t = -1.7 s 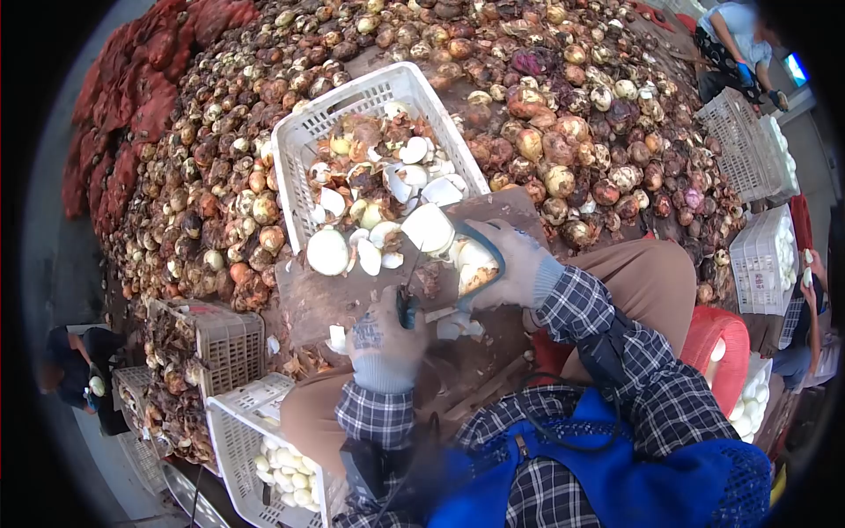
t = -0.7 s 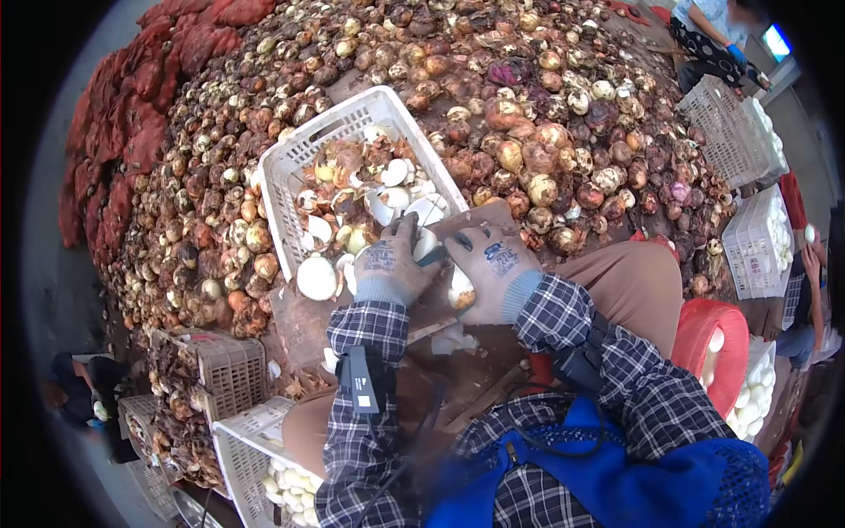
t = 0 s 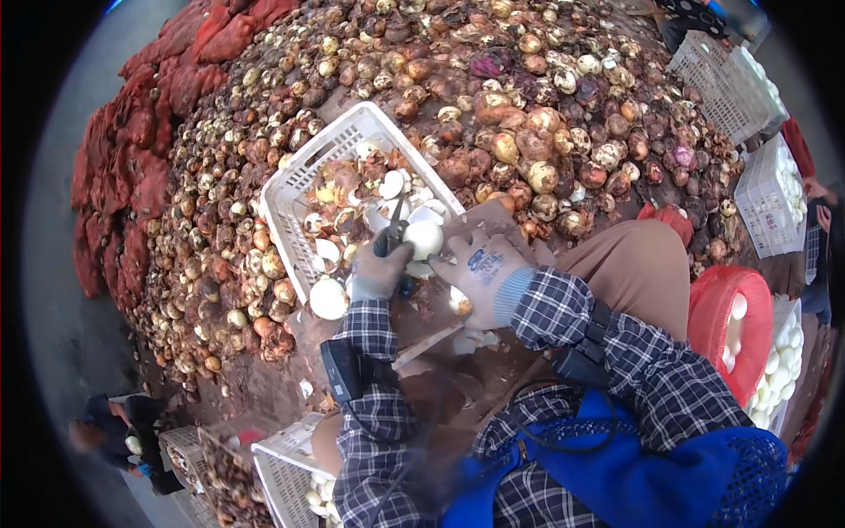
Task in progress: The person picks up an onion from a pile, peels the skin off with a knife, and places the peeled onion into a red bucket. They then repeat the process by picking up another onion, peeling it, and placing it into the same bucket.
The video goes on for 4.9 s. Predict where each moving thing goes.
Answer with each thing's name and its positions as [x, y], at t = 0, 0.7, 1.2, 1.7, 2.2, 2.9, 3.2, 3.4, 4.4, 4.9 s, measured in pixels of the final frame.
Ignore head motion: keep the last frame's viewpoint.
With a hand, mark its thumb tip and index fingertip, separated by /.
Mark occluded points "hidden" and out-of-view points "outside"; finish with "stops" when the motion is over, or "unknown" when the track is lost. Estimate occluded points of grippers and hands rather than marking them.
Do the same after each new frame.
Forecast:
knife with wooden handle: [393, 224] [397, 218] [401, 224] [374, 249] [346, 264] [418, 312] [399, 282] [400, 289] hidden hidden
peeled white onion: [422, 239] [424, 232] [424, 227] [399, 221] [370, 236] [439, 280] [472, 277] [649, 214] hidden hidden
large white onion: [461, 293] [465, 285] [472, 275] [479, 265] [479, 265] [479, 265] [479, 265] [479, 265] hidden hidden
left hand: [412, 250]/[402, 232] [428, 243]/[406, 221] [429, 244]/[409, 221] [392, 223]/[391, 224] [324, 246]/[367, 233] [417, 337]/[389, 300] [416, 307]/[401, 293] [414, 297]/[406, 295] [479, 280]/[456, 239] unknown
right hand: [477, 313]/[444, 260] [475, 304]/[445, 247] [452, 262]/[452, 229] [395, 199]/[389, 202] [364, 264]/[354, 214] [435, 312]/[422, 235] [465, 315]/[455, 232] [657, 237]/[660, 176] [638, 242]/[642, 212] unknown

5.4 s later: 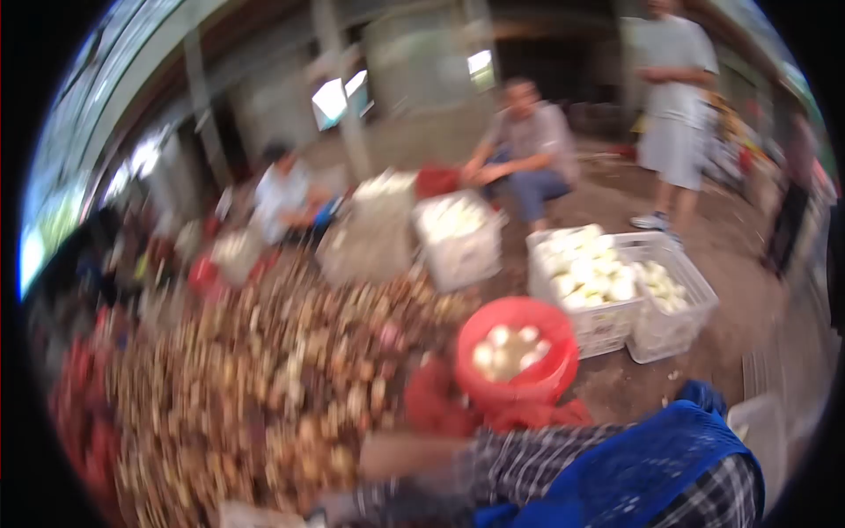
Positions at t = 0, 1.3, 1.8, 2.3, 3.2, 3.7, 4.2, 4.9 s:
left hand: [319, 523]/[298, 514] outside outside outside outside outside outside outside
right hand: [353, 473]/[332, 460] outside outside outside [280, 513]/outside outside outside/[252, 523] outside

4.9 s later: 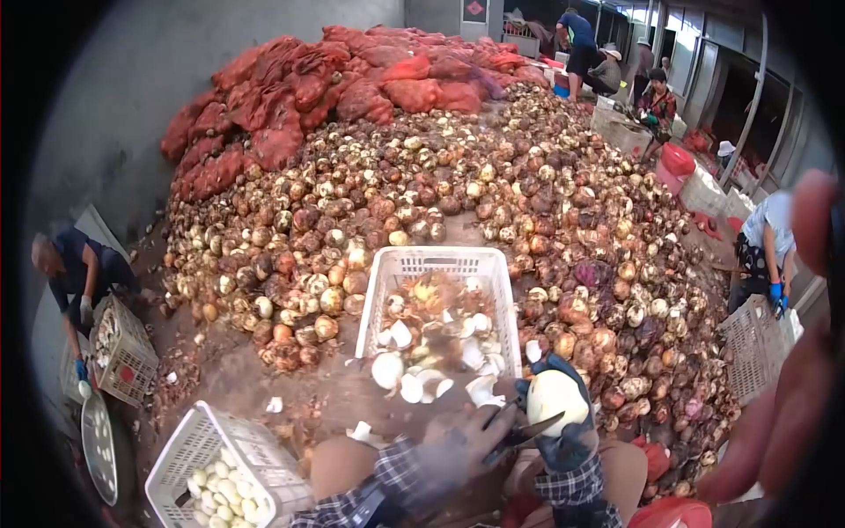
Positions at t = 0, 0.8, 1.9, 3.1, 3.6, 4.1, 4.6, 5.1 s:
knife with wooden handle: [520, 436] [531, 437] [524, 431] hidden [529, 441] [528, 432] [526, 424] [525, 416]
large white onion: [556, 403] [564, 401] [550, 406] [543, 410] [552, 402] [560, 399] [580, 406] [569, 406]
left hand: [501, 453]/[513, 408] [510, 451]/[520, 411] [511, 449]/[516, 407] [491, 424]/[495, 395] [501, 442]/[511, 411] [495, 420]/[506, 390] [507, 432]/[515, 399] [505, 436]/[508, 397]
right hand: [574, 423]/[555, 359] [573, 425]/[566, 363] [541, 447]/[563, 366] [536, 438]/[542, 372] [528, 436]/[566, 367] [559, 424]/[565, 361] [626, 392]/[563, 375] [616, 390]/[549, 374]

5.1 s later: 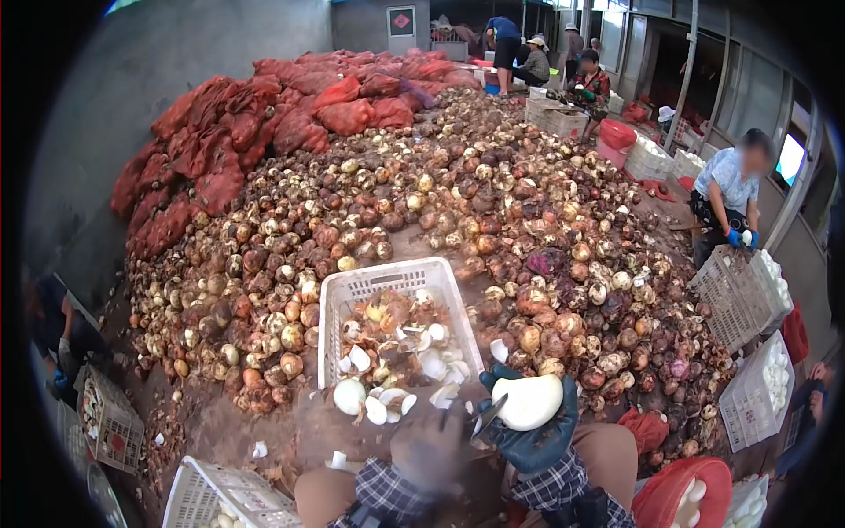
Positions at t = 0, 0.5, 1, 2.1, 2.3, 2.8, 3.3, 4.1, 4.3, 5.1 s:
knife with wooden handle: [483, 418] [496, 429] hidden [488, 429] [483, 430] [455, 419] [449, 408] [412, 414] [405, 417] [501, 424]
large white onion: [527, 401] [523, 396] [545, 394] [524, 403] [525, 407] [530, 407] [500, 406] [531, 393] [547, 378] [506, 394]
left hand: [468, 442]/[460, 403] [476, 456]/[471, 416] [496, 456]/[489, 418] [467, 447]/[461, 406] [455, 443]/[455, 403] [463, 433]/[456, 403] [473, 439]/[473, 420] [417, 401]/[436, 395] [397, 399]/[421, 388] [474, 456]/[472, 416]
right hand: [574, 375]/[499, 372] [567, 392]/[519, 358] [554, 421]/[542, 365] [562, 393]/[521, 366] [561, 386]/[511, 377] [575, 378]/[502, 378] [492, 432]/[511, 361] [577, 396]/[514, 358] [594, 367]/[529, 351] [509, 429]/[512, 359]

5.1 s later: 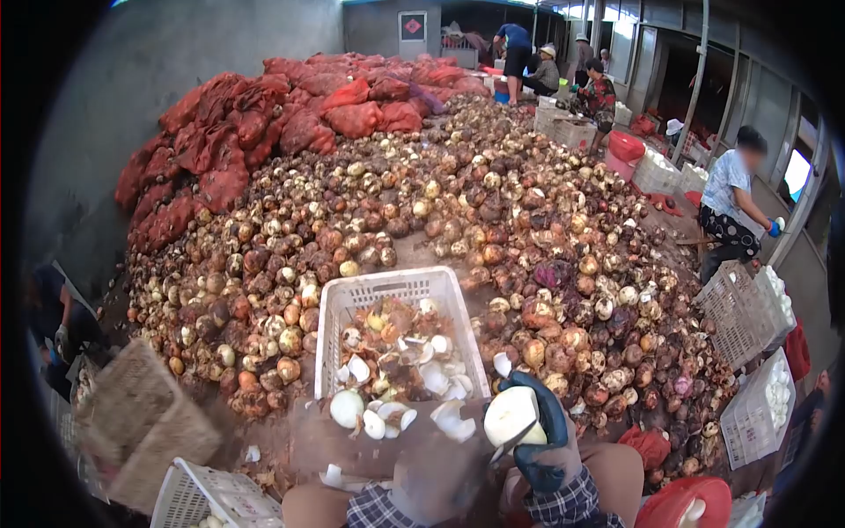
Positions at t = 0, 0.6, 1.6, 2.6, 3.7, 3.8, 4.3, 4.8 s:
knife with wooden handle: [507, 446] [487, 465] [420, 405] [432, 411] [418, 424] [422, 422] [440, 428] [444, 423]
large white onion: [515, 417] [510, 430] [526, 430] [692, 512] hidden hidden hidden hidden
brown-skinned yellow onion: hidden hidden hidden hidden [554, 382] [555, 383] [593, 379] [601, 345]
left hand: [478, 478]/[477, 438] [475, 482]/[469, 439] [434, 423]/[438, 415] [441, 426]/[442, 429] [429, 443]/[429, 440] [437, 440]/[435, 436] [446, 443]/[437, 428] [453, 452]/[447, 437]
right hand: [517, 455]/[522, 379] [508, 465]/[522, 387] [579, 408]/[492, 402] [715, 487]/[724, 482] [544, 386]/[566, 380] [545, 389]/[568, 380] [611, 376]/[598, 369] [631, 345]/[606, 319]

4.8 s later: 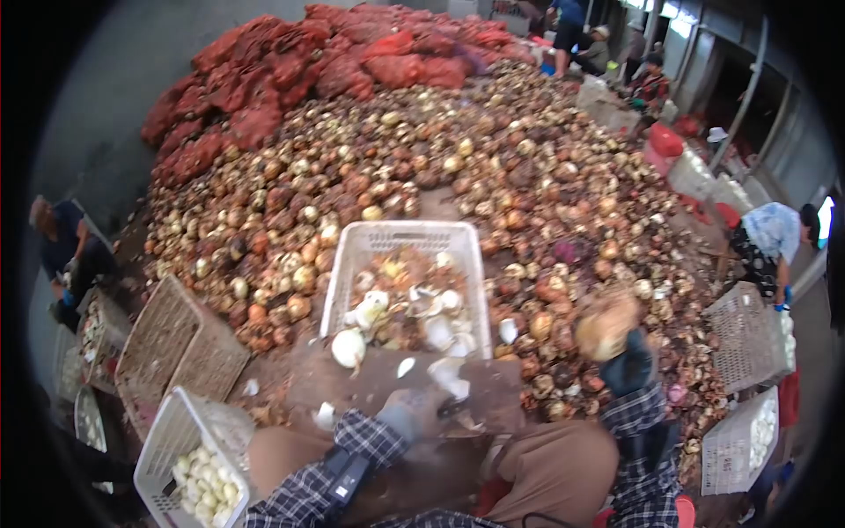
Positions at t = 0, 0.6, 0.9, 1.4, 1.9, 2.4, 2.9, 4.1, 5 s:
knife with wooden handle: [441, 377] [447, 369] [451, 381] [448, 393] [454, 403] [460, 413] [453, 419] [437, 420] [447, 418]
brown-skinned yellow onion: [606, 329] [468, 399] [470, 394] [473, 398] [473, 401] [470, 404] [469, 405] [472, 397] [451, 390]
left hand: [444, 407]/[441, 392] [466, 408]/[456, 382] [448, 397]/[438, 384] [458, 411]/[448, 389] [401, 371]/[380, 332] [455, 444]/[440, 417] [451, 443]/[437, 428] [443, 433]/[428, 420] [449, 438]/[432, 420]
right hand: [634, 335]/[616, 304] [458, 436]/[467, 369] [459, 423]/[471, 365] [460, 425]/[476, 372] [465, 419]/[484, 369] [459, 430]/[484, 375] [464, 427]/[484, 376] [493, 379]/[486, 366] [464, 371]/[463, 360]

